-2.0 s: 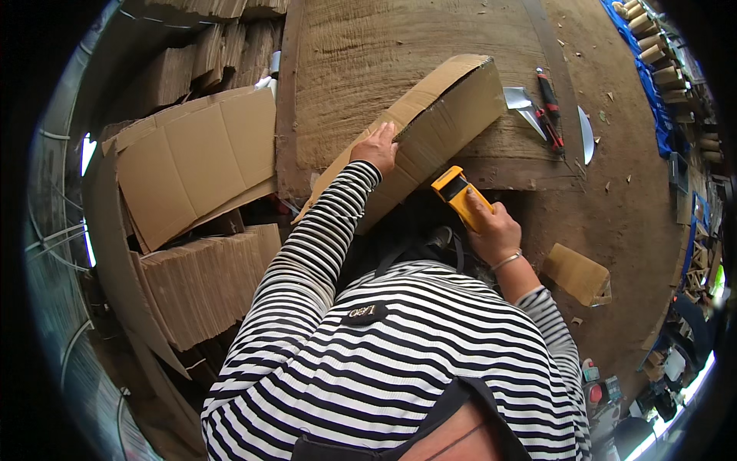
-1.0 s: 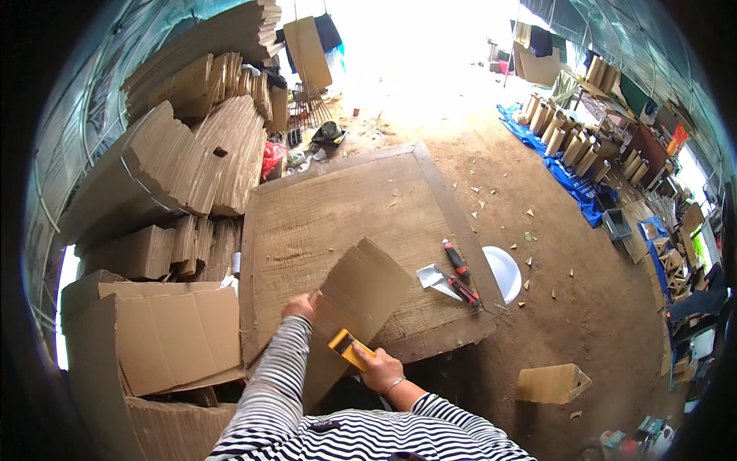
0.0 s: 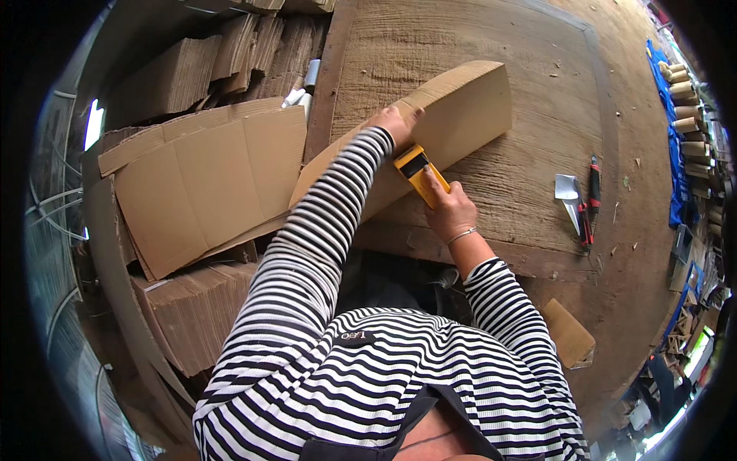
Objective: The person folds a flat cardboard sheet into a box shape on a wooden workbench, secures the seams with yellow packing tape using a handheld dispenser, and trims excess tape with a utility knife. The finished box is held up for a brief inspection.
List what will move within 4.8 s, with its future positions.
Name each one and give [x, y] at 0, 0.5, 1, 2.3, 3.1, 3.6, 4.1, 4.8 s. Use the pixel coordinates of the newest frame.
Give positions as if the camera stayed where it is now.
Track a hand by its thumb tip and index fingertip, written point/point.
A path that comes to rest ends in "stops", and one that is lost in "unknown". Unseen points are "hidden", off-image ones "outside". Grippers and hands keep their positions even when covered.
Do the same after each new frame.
folded triangular cardboard box: [420, 133] [393, 120] [336, 108] [454, 198] [468, 209] [461, 219] [461, 219] [472, 210]
yellow tape dispenser: [423, 176] [426, 188] [412, 174] [509, 315] [508, 321] [457, 335] [457, 312] [457, 284]
left hand: [419, 109]/[394, 112] [376, 57]/[354, 69] [342, 37]/[326, 57] [390, 233]/[377, 195] [391, 252]/[382, 230] [440, 289]/[446, 293] [407, 176]/[406, 184] [426, 196]/[421, 196]
right hand: [436, 205]/[427, 171] [438, 220]/[434, 183] [422, 193]/[415, 167] [506, 334]/[524, 314] [505, 334]/[525, 322] [465, 352]/[471, 342] [462, 341]/[471, 317] [460, 306]/[468, 280]

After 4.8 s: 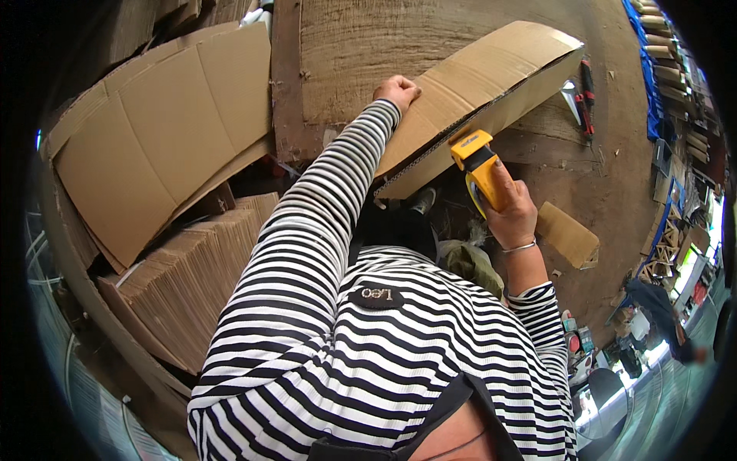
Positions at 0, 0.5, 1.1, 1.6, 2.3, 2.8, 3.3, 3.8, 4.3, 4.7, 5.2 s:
folded triangular cardboard box: [472, 98] [465, 96] [480, 98] [482, 97] [483, 103] [481, 106] [486, 102] [469, 89] [463, 86] [467, 87] [519, 89]
yellow tape dispenser: [481, 169] [470, 161] [467, 158] [497, 182] [465, 163] [462, 170] [472, 191] [506, 252] [511, 249] [546, 230] [574, 171]
left hand: [419, 88]/[412, 90] [422, 117]/[421, 95] [409, 123]/[411, 93] [405, 116]/[405, 89] [440, 116]/[418, 87] [446, 119]/[419, 98] [449, 118]/[439, 82] [443, 179]/[460, 168] [375, 111]/[382, 74] [384, 100]/[399, 69] [543, 70]/[534, 56]
right hand: [487, 195]/[496, 161] [479, 190]/[485, 156] [467, 181]/[475, 155] [497, 211]/[504, 180] [473, 186]/[470, 163] [467, 194]/[467, 167] [477, 198]/[478, 183] [504, 268]/[516, 246] [507, 267]/[521, 248] [538, 244]/[560, 227] [569, 182]/[588, 164]

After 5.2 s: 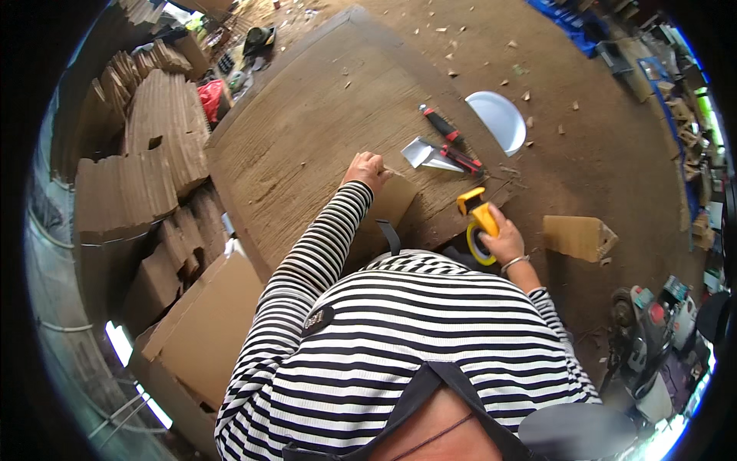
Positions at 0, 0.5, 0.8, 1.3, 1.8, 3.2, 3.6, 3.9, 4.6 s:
folded triangular cardboard box: [382, 210] [373, 222] [378, 226] [366, 196] [369, 220] [367, 236] [364, 244] [355, 251] [368, 240]
yellow tape dispenser: [480, 222] [467, 169] [446, 175] [449, 175] [452, 219] [456, 210] [435, 203] [433, 211] [448, 230]
left hand: [391, 174]/[379, 169] [390, 213]/[383, 206] [379, 213]/[373, 201] [394, 215]/[391, 209] [413, 217]/[405, 203] [345, 194]/[355, 204] [351, 200]/[349, 208] [358, 221]/[340, 207] [395, 233]/[385, 206]
right hand: [482, 235]/[490, 203] [474, 184]/[475, 153] [457, 188]/[450, 158] [455, 196]/[456, 164] [456, 243]/[463, 206] [479, 224]/[458, 195] [450, 207]/[432, 185] [448, 214]/[429, 194] [457, 235]/[445, 213]

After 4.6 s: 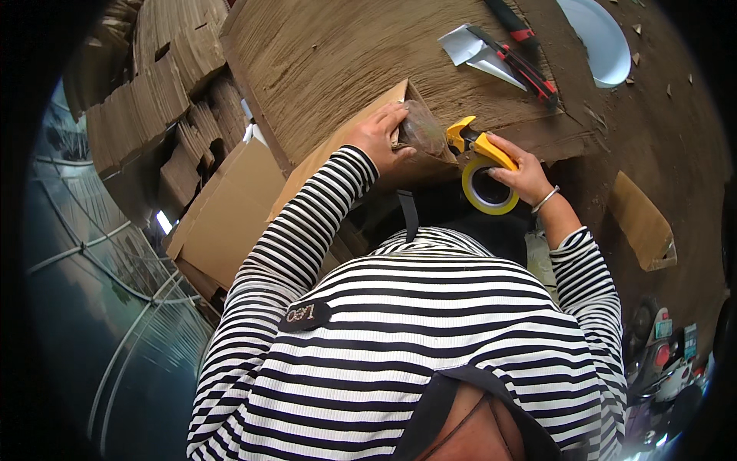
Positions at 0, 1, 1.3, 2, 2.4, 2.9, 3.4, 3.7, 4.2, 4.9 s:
folded triangular cardboard box: [374, 150] [397, 164] [368, 147] [355, 168] [355, 168] [355, 168] [354, 162] [344, 161] [353, 159] [366, 155]
yellow tape dispenser: [484, 161] [409, 209] [475, 226] [496, 155] [458, 154] [477, 138] [458, 127] [456, 129] [487, 190] [432, 211]
left hand: [409, 148]/[403, 109] [426, 118]/[418, 83] [429, 185]/[437, 176] [276, 93]/[287, 92] [405, 128]/[423, 132] [345, 105]/[354, 115] [356, 143]/[338, 126] [388, 169]/[371, 126] [408, 143]/[403, 116] [418, 131]/[405, 103]
right hand: [493, 173]/[488, 137] [406, 203]/[403, 182] [477, 232]/[485, 204] [517, 184]/[507, 145] [493, 175]/[464, 146] [505, 160]/[483, 117] [480, 138]/[457, 103] [476, 141]/[453, 107] [496, 208]/[494, 168] [421, 211]/[428, 189]

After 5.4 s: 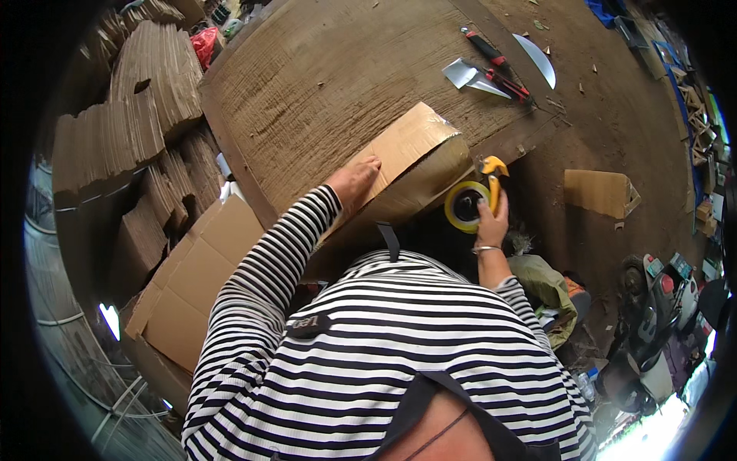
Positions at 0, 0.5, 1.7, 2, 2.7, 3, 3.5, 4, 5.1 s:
folded triangular cardboard box: [397, 171] [399, 176] [415, 150] [415, 150] [391, 174] [398, 165] [412, 148] [424, 150] [382, 156]
yellow tape dispenser: [480, 195] [498, 160] [499, 126] [494, 110] [468, 122] [466, 125] [487, 139] [510, 203] [504, 211]
left hand: [374, 171]/[377, 163] [389, 123]/[374, 132] [443, 103]/[446, 109] [374, 83]/[376, 93] [374, 136]/[343, 137] [390, 129]/[376, 136] [444, 134]/[431, 104] [448, 126]/[431, 103] [437, 194]/[439, 187]
right hand: [482, 201]/[500, 189] [506, 165]/[521, 151] [520, 152]/[516, 108] [510, 124]/[498, 92] [480, 126]/[464, 104] [478, 128]/[462, 107] [496, 142]/[483, 121] [517, 216]/[513, 187] [509, 217]/[509, 191]

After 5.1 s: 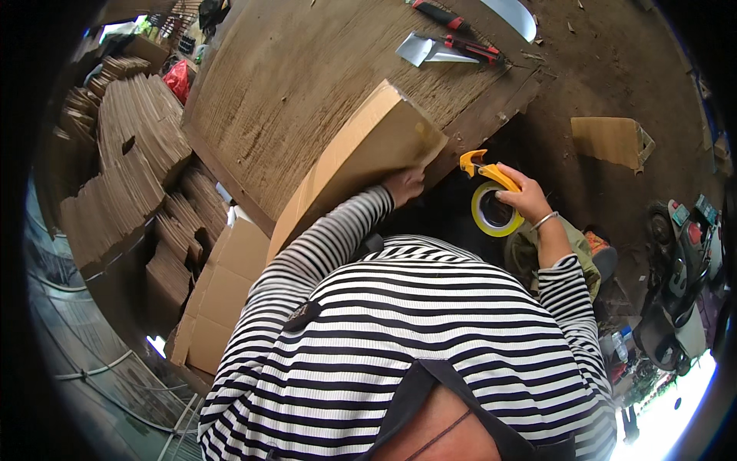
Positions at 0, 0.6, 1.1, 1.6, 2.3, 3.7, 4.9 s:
folded triangular cardboard box: [357, 156] [354, 147] [362, 162] [358, 162] [384, 147] [378, 150] [353, 160]
yellow tape dispenser: [493, 189] [482, 127] [439, 88] [437, 98] [507, 183] [499, 175] [505, 119]
left hand: [421, 182]/[424, 172] [402, 108]/[411, 113] [341, 134]/[335, 146] [368, 157]/[342, 143] [409, 116]/[397, 99] [352, 102]/[349, 103] [366, 177]/[355, 170]
right hand: [498, 195]/[496, 166] [511, 151]/[496, 108] [454, 88]/[425, 70] [451, 100]/[425, 81] [521, 193]/[506, 162] [501, 190]/[523, 156] [514, 158]/[525, 124]

